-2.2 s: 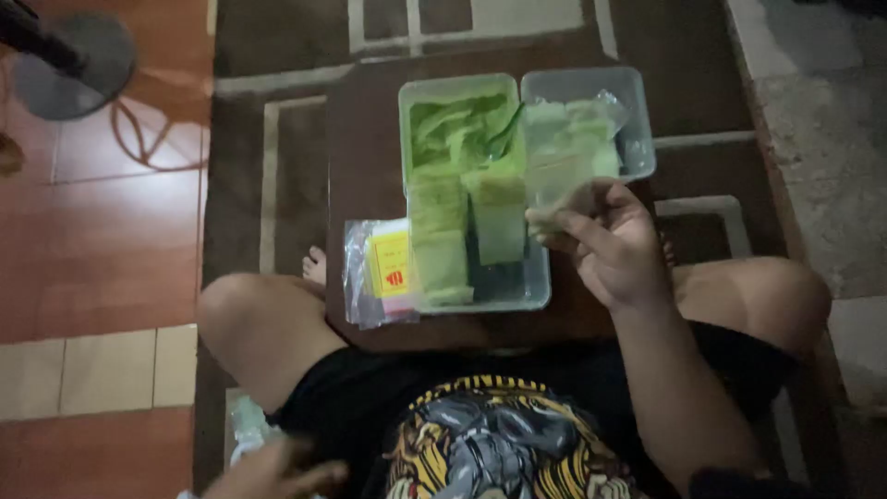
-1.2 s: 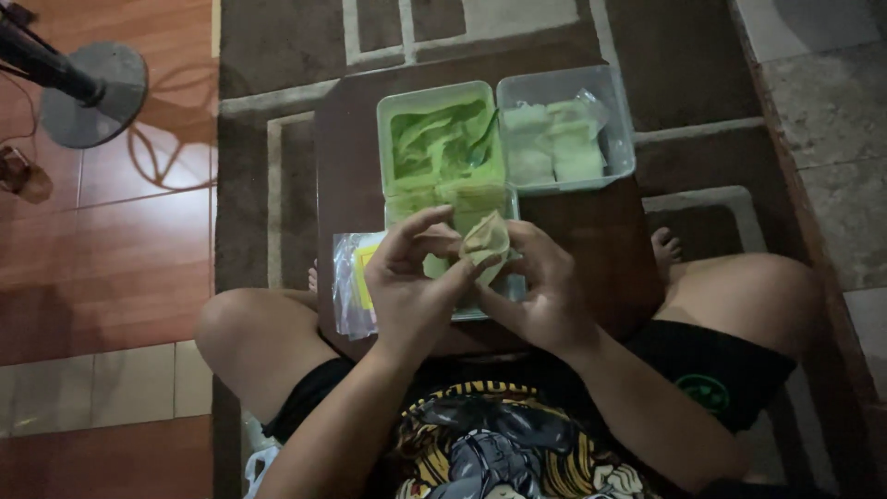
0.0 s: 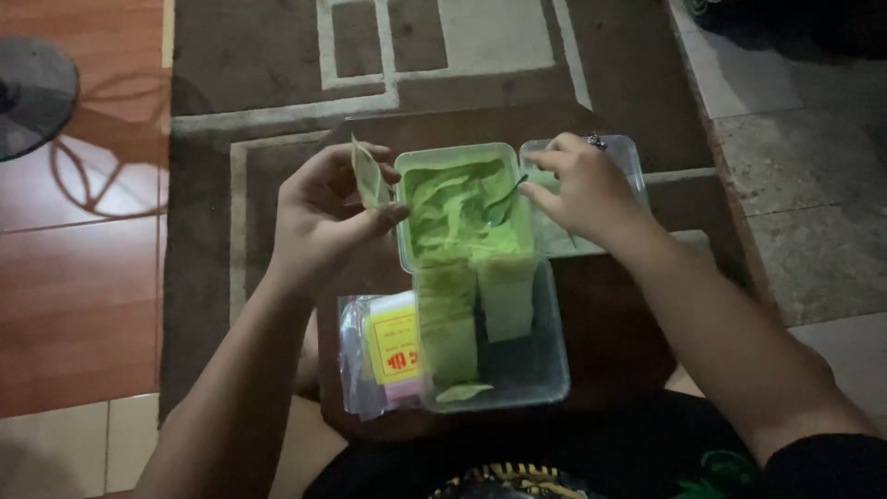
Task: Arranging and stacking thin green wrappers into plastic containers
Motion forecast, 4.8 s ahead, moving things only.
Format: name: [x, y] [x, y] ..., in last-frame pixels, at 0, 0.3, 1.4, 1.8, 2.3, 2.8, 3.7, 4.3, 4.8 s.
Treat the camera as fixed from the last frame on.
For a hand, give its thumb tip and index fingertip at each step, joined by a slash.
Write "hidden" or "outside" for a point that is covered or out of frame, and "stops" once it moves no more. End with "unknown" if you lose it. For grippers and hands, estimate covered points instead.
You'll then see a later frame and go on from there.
small translucent green pouch: [369, 180] [357, 150] [368, 169] [368, 171] [371, 173] [392, 169] [433, 182] [411, 178] [435, 181]
green plastic spoon: [506, 200] [500, 181] [506, 192] [498, 184] [485, 179] [501, 158] [459, 165] [506, 175] [494, 154]
left hand: [407, 206]/[385, 154] [388, 173]/[366, 112] [399, 199]/[375, 133] [400, 200]/[376, 135] [406, 197]/[378, 134] [419, 194]/[390, 137] [447, 207]/[428, 158] [442, 202]/[413, 143] [448, 209]/[429, 158]
right hand: [531, 189]/[531, 161] [519, 174]/[517, 149] [521, 171]/[520, 154] [523, 174]/[523, 168] [492, 171]/[489, 155] [520, 139]/[524, 130] [511, 141]/[509, 141] [529, 149]/[534, 142] [546, 122]/[551, 125]

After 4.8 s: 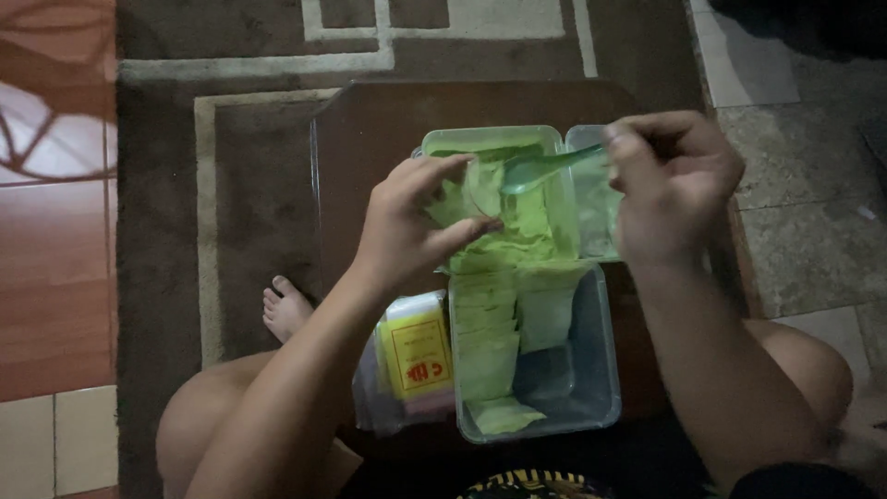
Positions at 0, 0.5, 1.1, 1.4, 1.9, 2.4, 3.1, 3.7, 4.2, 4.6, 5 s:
small translucent green pouch: [478, 190] [470, 185] [477, 191] [479, 192] [476, 184] [481, 190] [442, 181] [466, 188] [466, 185] [442, 185] [465, 189]
green plastic spoon: [554, 164] [555, 175] [583, 155] [527, 178] [539, 196] [581, 163] [550, 188] [571, 162] [548, 163] [547, 182] [576, 161]
left hand: [493, 224]/[471, 162] [489, 219]/[463, 156] [493, 224]/[476, 158] [500, 227]/[484, 159] [494, 220]/[475, 154] [496, 226]/[480, 158] [470, 212]/[443, 144] [476, 219]/[464, 160] [470, 217]/[458, 156] [453, 214]/[446, 149] [462, 221]/[457, 161]
right hand: [615, 129]/[622, 134] [581, 150]/[586, 152] [632, 130]/[645, 136] [582, 163]/[581, 170] [550, 177]/[555, 175] [644, 140]/[645, 143] [569, 166]/[573, 163] [635, 134]/[635, 138] [615, 148]/[615, 163] [563, 172]/[571, 160] [621, 135]/[631, 134]

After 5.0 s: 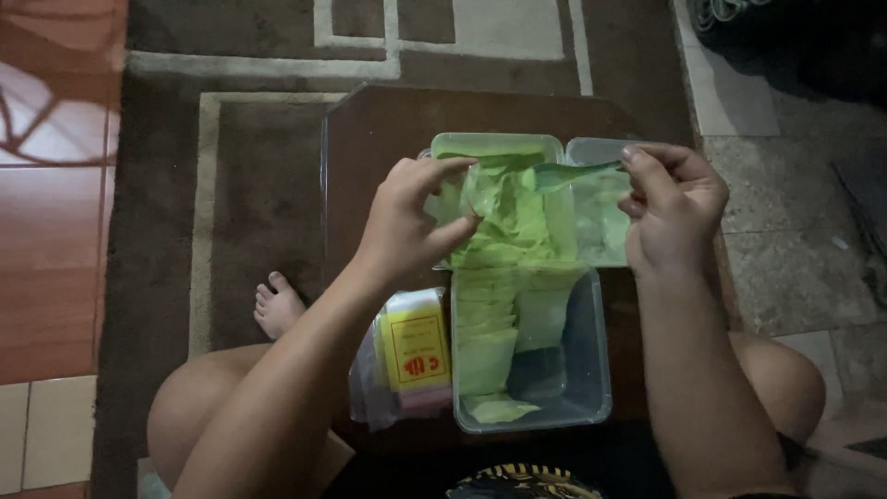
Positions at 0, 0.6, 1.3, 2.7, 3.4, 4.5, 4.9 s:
small translucent green pouch: [475, 190] [457, 186] [483, 195] [471, 230] [664, 373] [499, 393] [496, 385]
green plastic spoon: [579, 171] [553, 187] [555, 176] hidden [534, 206] stops
left hand: [471, 221]/[470, 163] [468, 212]/[460, 158] [476, 225]/[478, 167] [459, 216]/[503, 191] [492, 410]/[474, 403] [495, 428]/[469, 379] [468, 377]/[462, 363]
right hand: [622, 149]/[631, 149] [582, 178]/[583, 171] [605, 157]/[620, 148] [480, 265]/[485, 229] [640, 376]/[659, 348] [493, 452]/[486, 399] [539, 384]/[539, 347]

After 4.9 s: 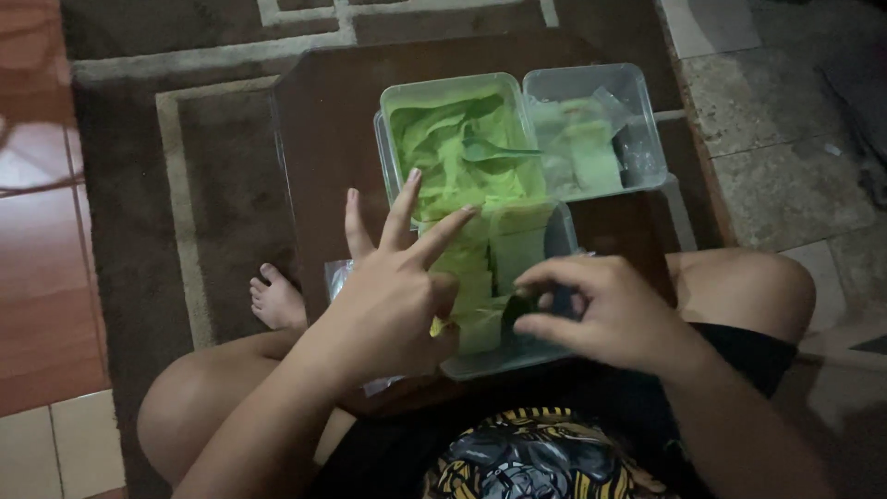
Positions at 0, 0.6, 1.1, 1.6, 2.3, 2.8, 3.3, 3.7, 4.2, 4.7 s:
small translucent green pouch: hidden [520, 249] [520, 249] [528, 257] [503, 251] [474, 263] [363, 201] [362, 146] [378, 134] [395, 141]
left hand: [447, 332]/[439, 320] [503, 328]/[495, 327] [495, 322]/[485, 312] [500, 316]/[509, 288] [480, 267]/[461, 216] [472, 300]/[455, 199] [380, 233]/[372, 159] [382, 165]/[352, 97] [409, 163]/[373, 101] [424, 161]/[389, 109]
right hand: [518, 328]/[514, 293] [533, 256]/[542, 223] [542, 244]/[548, 240] [569, 243]/[564, 239] [508, 293]/[527, 204] [458, 319]/[447, 236] [509, 183]/[511, 128] [533, 164]/[536, 139] [506, 139]/[502, 131] [507, 128]/[503, 114]

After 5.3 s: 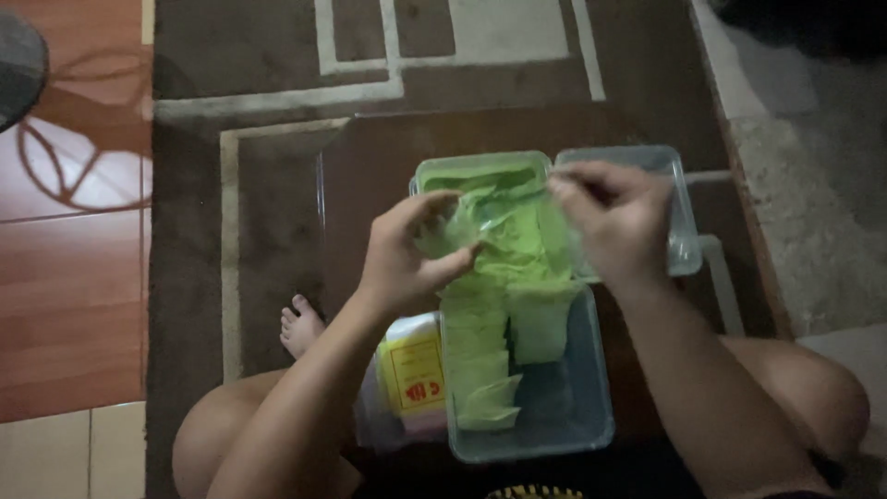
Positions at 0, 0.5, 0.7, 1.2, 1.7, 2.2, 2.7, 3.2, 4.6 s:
small translucent green pouch: [457, 226] [443, 218] [445, 216] [457, 222] [446, 211] [451, 216] [451, 215] [453, 216] [457, 220]
green plastic spoon: [516, 201] [537, 195] [521, 204] [527, 191] [532, 198] [547, 177] [526, 205] [545, 182] [512, 199]
left hand: [473, 249]/[459, 194] [460, 239]/[440, 189] [462, 238]/[442, 187] [468, 245]/[452, 193] [460, 234]/[438, 184] [465, 238]/[449, 188] [462, 237]/[445, 187] [465, 238]/[448, 191] [466, 247]/[451, 195]
right hand: [545, 182]/[557, 169] [561, 182]/[565, 171] [539, 197]/[535, 189] [568, 173]/[574, 165] [558, 188]/[557, 176] [588, 162]/[596, 153] [558, 193]/[555, 182] [589, 164]/[594, 155] [548, 193]/[551, 191]

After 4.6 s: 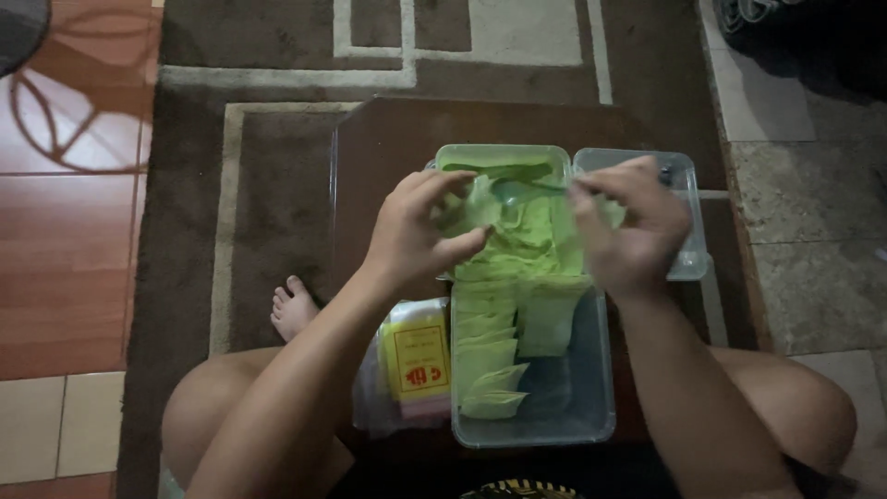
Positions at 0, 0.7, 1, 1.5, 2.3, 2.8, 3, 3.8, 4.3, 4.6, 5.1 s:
small translucent green pouch: [477, 205] [476, 208] [472, 202] [476, 202] [430, 162] [496, 185] [561, 193] [555, 433] [497, 429] [497, 425] [511, 432]
green plastic spoon: [536, 187] [555, 184] [549, 179] [567, 178] [545, 203] [543, 201] stops
left hand: [483, 234]/[474, 179] [481, 233]/[471, 179] [478, 230]/[467, 174] [480, 229]/[470, 174] [436, 170]/[435, 129] [497, 209]/[468, 152] [494, 249]/[471, 178] [509, 329]/[512, 285] [499, 360]/[509, 326] [503, 389]/[489, 365] [489, 384]/[472, 382]
right hand: [571, 185]/[576, 183] [594, 166]/[598, 156] [591, 170]/[592, 163] [609, 168]/[615, 155] [573, 196]/[591, 168] [499, 213]/[510, 243] [502, 218]/[519, 207] [528, 428]/[519, 416] [493, 466]/[472, 417] [503, 450]/[487, 418] [530, 433]/[512, 424]

